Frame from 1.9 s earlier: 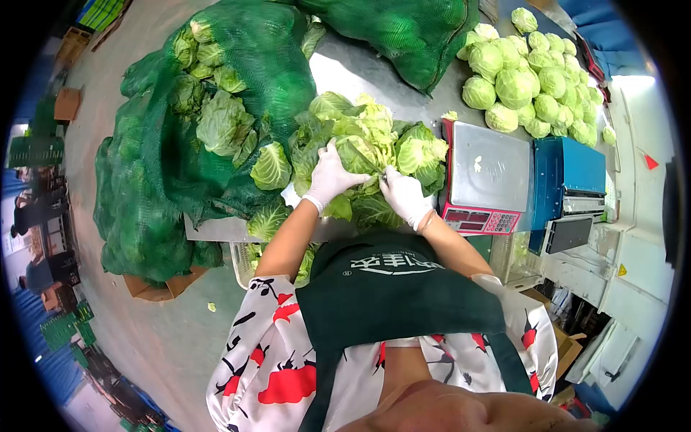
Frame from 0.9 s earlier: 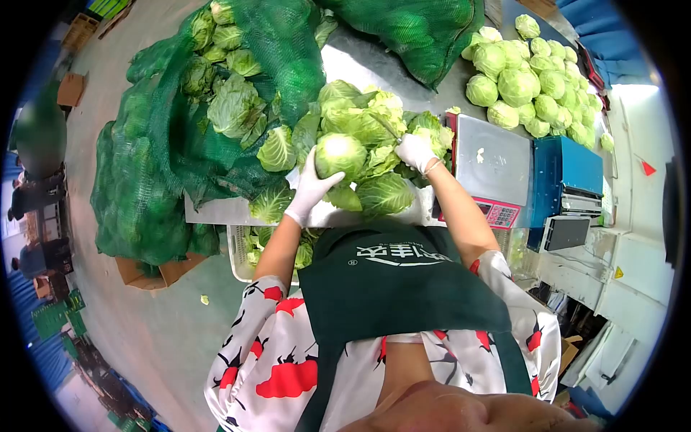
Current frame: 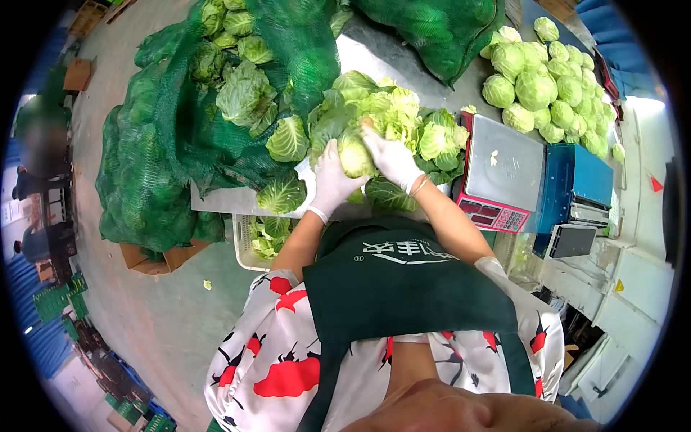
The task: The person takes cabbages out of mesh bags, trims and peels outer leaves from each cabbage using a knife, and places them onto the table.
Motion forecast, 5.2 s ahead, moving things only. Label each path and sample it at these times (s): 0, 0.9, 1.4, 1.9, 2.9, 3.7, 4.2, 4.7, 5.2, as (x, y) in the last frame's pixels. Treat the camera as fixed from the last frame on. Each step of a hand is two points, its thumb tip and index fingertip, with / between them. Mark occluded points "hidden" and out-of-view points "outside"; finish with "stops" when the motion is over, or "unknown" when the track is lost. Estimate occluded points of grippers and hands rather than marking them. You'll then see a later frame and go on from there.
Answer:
green cabbage: (357, 154) (344, 173) (350, 153) (357, 154) (356, 149) (371, 140) (371, 144) (327, 151) (367, 141)
curved knife with wooden handle: hidden hidden (362, 147) (371, 143) (394, 133) hidden hidden hidden (401, 123)
left hand: (365, 178)/(329, 139) (355, 188)/(330, 160) (360, 177)/(329, 145) (359, 177)/(337, 138) (328, 131)/(358, 131) (381, 164)/(354, 114) (385, 165)/(354, 126) (297, 145)/(326, 136) (313, 127)/(365, 127)
right hand: (367, 142)/(368, 129) (396, 117)/(394, 109) (369, 156)/(370, 131) (370, 124)/(373, 121) (381, 140)/(383, 125) (385, 143)/(393, 126) (401, 118)/(402, 110) (416, 120)/(418, 112) (396, 135)/(389, 130)

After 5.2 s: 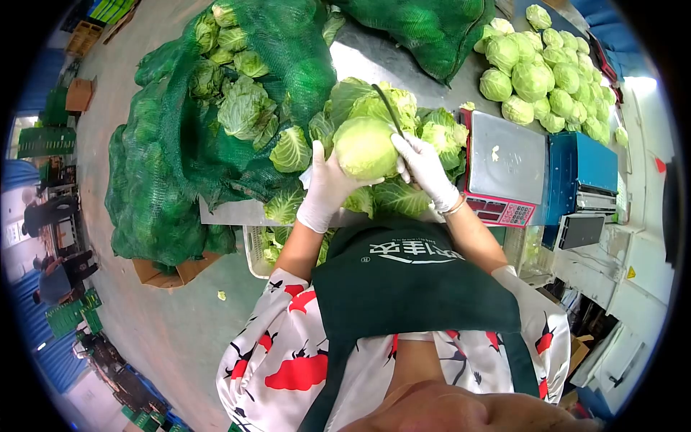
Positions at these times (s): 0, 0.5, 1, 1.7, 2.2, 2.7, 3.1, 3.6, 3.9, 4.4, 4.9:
green cabbage: (365, 148) (362, 153) (372, 142) (379, 146) (334, 149) (373, 161) (381, 172) (364, 159) (366, 170) (367, 174) (386, 180)
curved knife with wooden handle: (397, 127) (408, 154) (382, 150) (403, 136) (419, 125) (417, 143) (427, 147) (393, 167) (374, 171) (507, 111) (400, 147)
left hand: (311, 139)/(363, 134) (330, 150)/(366, 141) (388, 162)/(349, 128) (388, 168)/(359, 128) (305, 165)/(329, 136) (373, 199)/(353, 125) (377, 211)/(361, 128) (373, 183)/(349, 133) (375, 194)/(357, 142) (364, 199)/(355, 142) (380, 194)/(374, 149)
right hand: (393, 140)/(386, 135) (394, 161)/(391, 133) (387, 157)/(395, 134) (408, 133)/(412, 126) (403, 137)/(410, 121) (404, 175)/(393, 133) (412, 187)/(398, 135) (404, 179)/(400, 145) (389, 185)/(384, 148) (501, 110)/(476, 125) (406, 160)/(406, 141)

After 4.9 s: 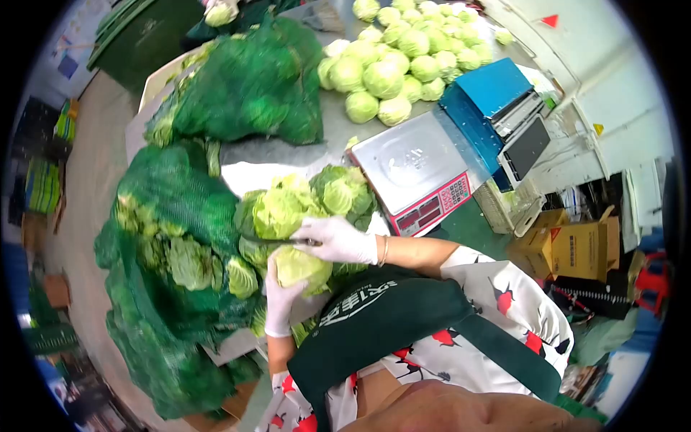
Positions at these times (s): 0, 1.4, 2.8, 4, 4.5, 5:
green cabbage: (301, 268) (459, 34) hidden hidden hidden hidden
green cabbage: (192, 262) (192, 262) (203, 275) (288, 208) (284, 243) (280, 247)
curved knife with wooden handle: (292, 241) hidden (333, 166) hidden hidden hidden
left hand: (305, 280)/(284, 249) (304, 196)/(296, 184) (206, 285)/(187, 268) (314, 222)/(272, 200) (293, 257)/(263, 241) (295, 250)/(255, 250)
right hand: (301, 247)/(293, 233) (469, 31)/(468, 37) (328, 182)/(323, 168) (321, 188)/(322, 185) (297, 229)/(306, 208) (314, 217)/(312, 206)

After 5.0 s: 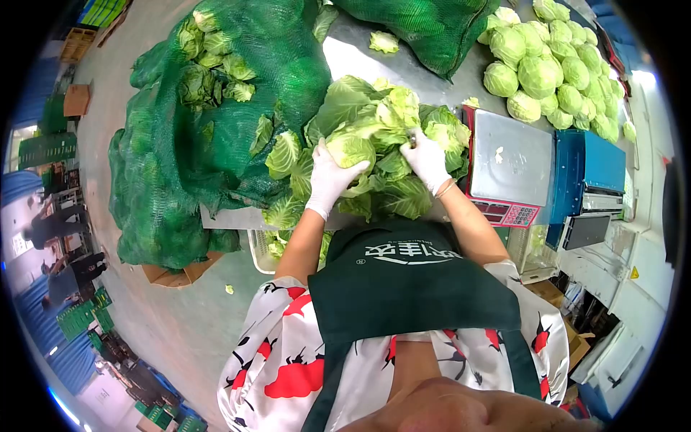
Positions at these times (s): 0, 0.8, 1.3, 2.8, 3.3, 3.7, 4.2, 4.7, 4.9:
green cabbage: (351, 152) (357, 151) (350, 160) (364, 149) (365, 139) (339, 155) (325, 151) (350, 156) (340, 161)
curved knife with wooden handle: hidden hidden (405, 124) hidden hidden hidden (429, 115) (402, 137) (404, 146)
left hand: (365, 165)/(319, 138) (367, 175)/(329, 135) (358, 185)/(328, 135) (374, 172)/(343, 125) (381, 168)/(347, 125) (345, 169)/(327, 141) (318, 166)/(317, 135) (338, 163)/(335, 131) (318, 161)/(329, 136)
right hand: (402, 145)/(407, 133) (381, 128)/(382, 127) (397, 133)/(401, 133) (379, 120)/(384, 107) (383, 134)/(392, 119) (405, 114)/(407, 113) (415, 125)/(423, 111) (381, 158)/(385, 130) (386, 148)/(391, 138)

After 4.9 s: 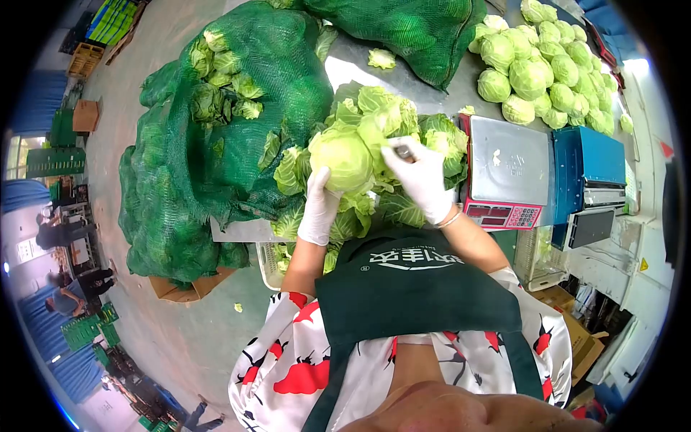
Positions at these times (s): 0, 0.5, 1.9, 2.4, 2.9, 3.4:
green cabbage: (341, 161) (323, 173) (545, 103) (609, 103) hidden hidden
curved knife with wooden handle: (402, 150) (432, 132) (563, 129) (602, 120) (574, 110) (517, 98)
left hand: (323, 167)/(333, 146) (282, 179)/(317, 150) (374, 161)/(367, 119) (392, 133)/(384, 99) (365, 145)/(356, 115) (234, 101)/(243, 110)
right hand: (385, 152)/(389, 143) (418, 141)/(417, 142) (565, 119)/(552, 113) (620, 110)/(613, 114) (579, 95)/(574, 95) (508, 91)/(504, 96)

